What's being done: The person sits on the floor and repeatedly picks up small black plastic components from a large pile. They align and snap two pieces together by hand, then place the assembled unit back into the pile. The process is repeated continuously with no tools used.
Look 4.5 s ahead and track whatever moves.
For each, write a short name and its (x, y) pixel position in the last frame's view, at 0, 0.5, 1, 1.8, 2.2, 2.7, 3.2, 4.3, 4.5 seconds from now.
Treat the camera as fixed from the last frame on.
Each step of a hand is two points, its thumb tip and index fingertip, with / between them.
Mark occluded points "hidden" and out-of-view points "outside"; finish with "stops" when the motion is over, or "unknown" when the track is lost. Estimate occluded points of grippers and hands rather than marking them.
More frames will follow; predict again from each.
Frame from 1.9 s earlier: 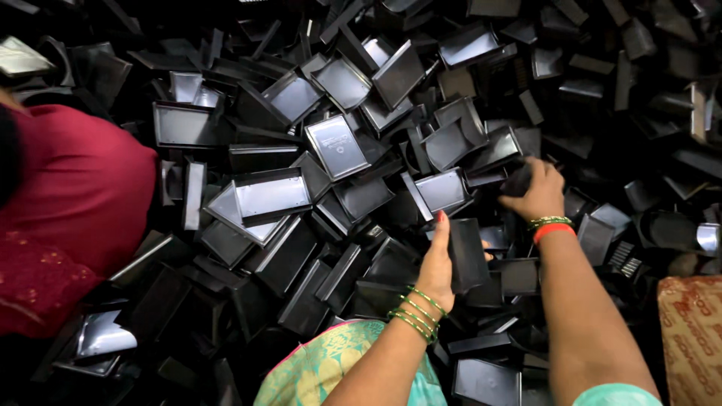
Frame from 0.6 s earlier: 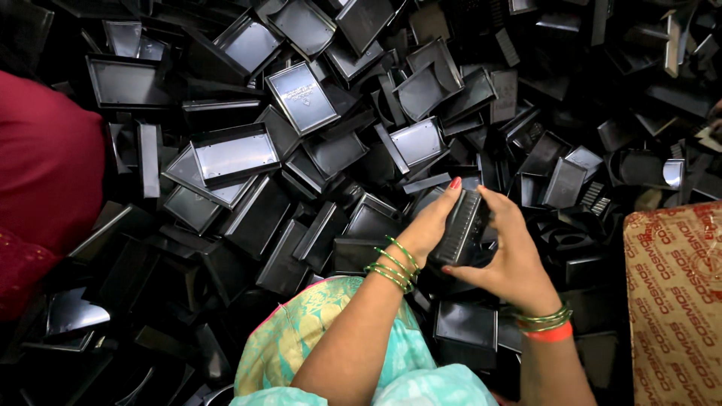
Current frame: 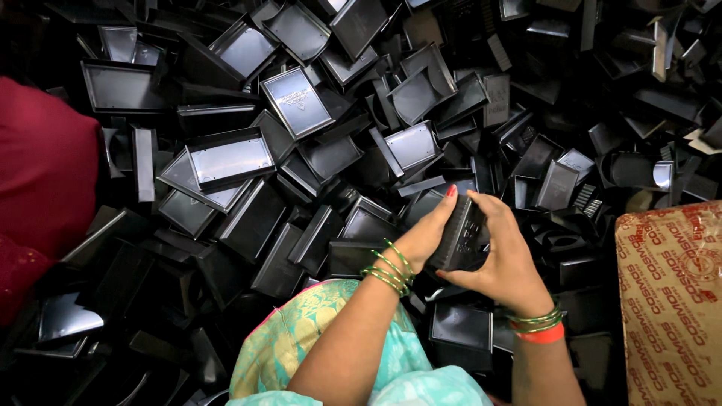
black plastic tray: (447, 231) (443, 229) (439, 222) (477, 223) hidden hidden hidden hidden hidden
black ribbed plastic piece: (464, 235) (457, 233) (453, 222) (482, 225) hidden hidden hidden hidden hidden
black plastic tray: (463, 99) (463, 99) (463, 99) (463, 99) (463, 99) (468, 102) (474, 187) (457, 218) (460, 235)
left hand: (450, 192)/(476, 214) (445, 185)/(480, 202) (428, 173)/(432, 201) (458, 189)/(450, 207) (440, 178)/(453, 200) (460, 196)/(453, 209) (437, 181)/(448, 182) (447, 182)/(464, 180) (455, 192)/(468, 191)
right hand: (443, 274)/(473, 194) (437, 270)/(476, 194) (439, 264)/(462, 211) (477, 249)/(478, 229) (696, 244)/(683, 217) (478, 113)/(494, 95) (492, 210)/(507, 186) (471, 214)/(493, 188) (470, 211)/(494, 186)

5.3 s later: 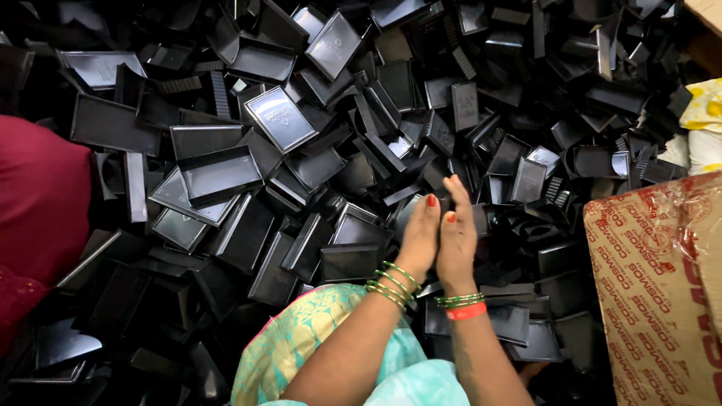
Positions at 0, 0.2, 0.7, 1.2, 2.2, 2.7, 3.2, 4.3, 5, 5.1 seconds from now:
black plastic tray: hidden hidden hidden hidden (436, 208) (398, 208) (420, 222) (420, 214) (421, 218) (428, 219)
black ribbed plastic piece: hidden hidden hidden hidden hidden (439, 133) (436, 137) (433, 208) (428, 218) (436, 218)
left hand: (432, 200)/(443, 203) (447, 199)/(443, 216) (433, 187)/(425, 202) (430, 191)/(437, 197) (400, 180)/(413, 181) (338, 179)/(374, 169) (390, 183)/(416, 191) (404, 181)/(426, 182) (402, 184)/(429, 186) (417, 184)/(423, 190)
right hand: (450, 212)/(451, 183) (467, 205)/(463, 202) (450, 213)/(452, 219) unknown

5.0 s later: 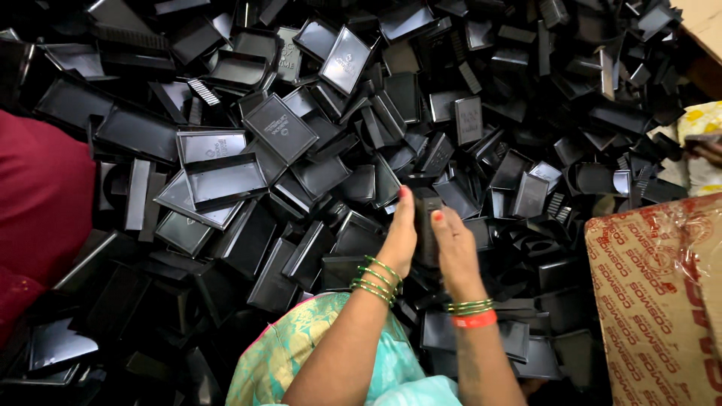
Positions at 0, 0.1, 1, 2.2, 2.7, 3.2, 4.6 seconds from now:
black plastic tray: hidden hidden hidden hidden (391, 125) (402, 204) (434, 216)
black ribbed plastic piece: (468, 120) (468, 120) (468, 120) (451, 113) (403, 119) (438, 197) (440, 210)
left hand: (404, 194)/(432, 197) (419, 195)/(425, 201) (412, 195)/(416, 202) (430, 208)/(434, 215) (414, 202)/(418, 207) (382, 191)/(403, 187) (425, 198)/(442, 194)
right hand: (440, 215)/(431, 207) (450, 214)/(435, 216) (689, 231)/(667, 225) (435, 133)/(460, 117) (388, 141)/(417, 119) (437, 222)/(430, 203) (430, 225)/(470, 190)

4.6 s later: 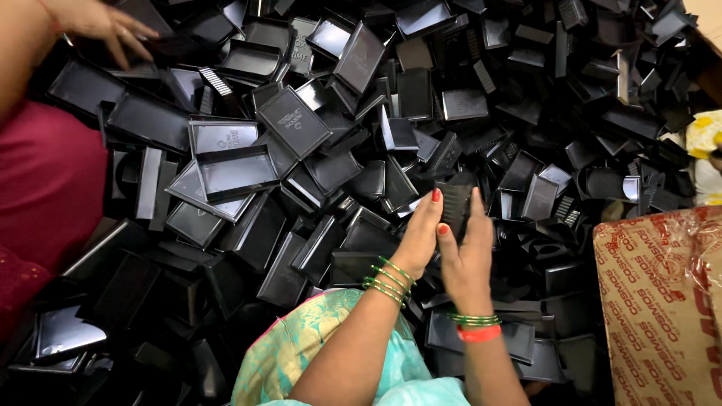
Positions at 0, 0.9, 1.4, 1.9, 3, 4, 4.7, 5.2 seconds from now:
black ribbed plastic piece: (453, 210) (448, 212) (446, 224) hidden hidden hidden hidden hidden
black plastic tray: hidden hidden hidden hidden (425, 142) (406, 208) (415, 218) (445, 230)
black ribbed plastic piece: hidden hidden hidden hidden hidden (453, 157) (428, 214) (449, 232)
left hand: (433, 196)/(450, 193) (423, 195)/(447, 197) (428, 189)/(423, 210) (428, 195)/(442, 205) (394, 190)/(393, 193) (377, 187)/(412, 190) (410, 190)/(426, 193) (434, 195)/(433, 204)
right hand: (438, 224)/(480, 190) (434, 228)/(468, 196) (459, 237)/(457, 223) (643, 236)/(633, 220) (423, 156)/(436, 141) (438, 150)/(463, 136) (420, 221)/(443, 187) (466, 230)/(452, 215)

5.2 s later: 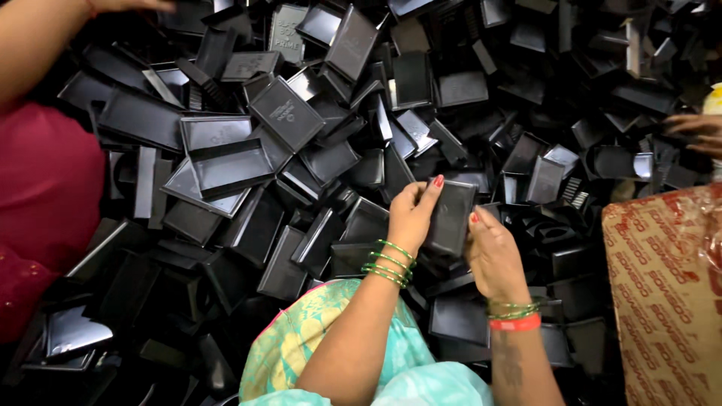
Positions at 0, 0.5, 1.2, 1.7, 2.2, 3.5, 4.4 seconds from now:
black plastic tray: (449, 217) (498, 210) hidden hidden hidden hidden hidden
black ribbed plastic piece: (453, 219) (502, 210) hidden hidden hidden hidden hidden
black plastic tray: hidden hidden hidden (464, 143) (438, 230) (428, 222) (418, 214)
black ribbed plastic piece: hidden hidden hidden hidden hidden (446, 206) (431, 209)
left hand: (437, 181)/(436, 191) (427, 179)/(434, 185) (394, 177)/(411, 185) (398, 184)/(409, 190) (424, 187)/(458, 204) (419, 184)/(431, 190) (403, 180)/(429, 187)
right hand: (470, 216)/(456, 202) (514, 225)/(531, 207) (477, 161)/(484, 145) (462, 152)/(466, 141) (450, 227)/(440, 240) (443, 204)/(463, 196) (427, 219)/(443, 196)

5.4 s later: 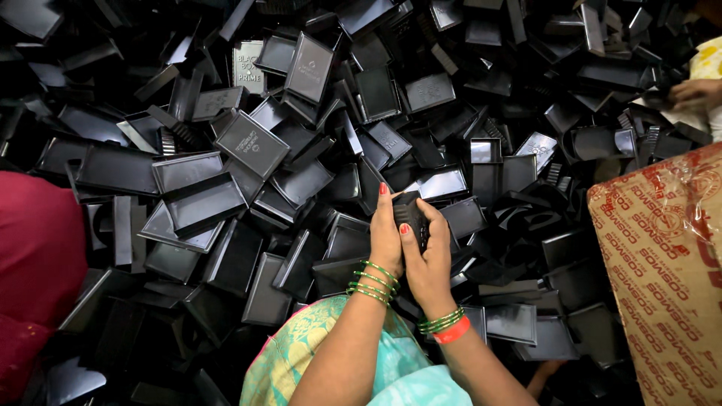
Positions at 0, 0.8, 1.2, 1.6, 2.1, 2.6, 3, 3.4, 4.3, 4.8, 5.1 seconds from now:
black plastic tray: (402, 220) (406, 219) (433, 225) (437, 226) hidden hidden hidden hidden hidden hidden hidden
black ribbed plastic piece: (412, 218) (415, 217) (438, 225) (441, 227) hidden hidden hidden hidden hidden hidden hidden
black plastic tray: hidden hidden hidden hidden hidden (423, 205) (456, 218) (454, 226) (410, 211) (408, 213) (402, 214)
black ribbed plastic piece: hidden hidden hidden hidden hidden hidden hidden hidden (495, 193) (441, 206) (415, 211)
left hand: (380, 190)/(410, 198) (382, 194)/(413, 193) (417, 196)/(417, 197) (419, 193)/(414, 206) (396, 189)/(404, 197) (399, 195)/(392, 199) (447, 226)/(439, 210) (448, 229)/(450, 203) (382, 182)/(427, 177) (385, 185)/(420, 183) (384, 189)/(416, 184)
right hand: (405, 228)/(420, 203) (410, 228)/(422, 201) (460, 212)/(441, 205) (454, 235)/(458, 219) (606, 165)/(595, 158) (428, 212)/(426, 193) (471, 226)/(467, 207) (464, 223)/(452, 203) (499, 198)/(527, 170) (450, 227)/(475, 215) (404, 242)/(436, 234)

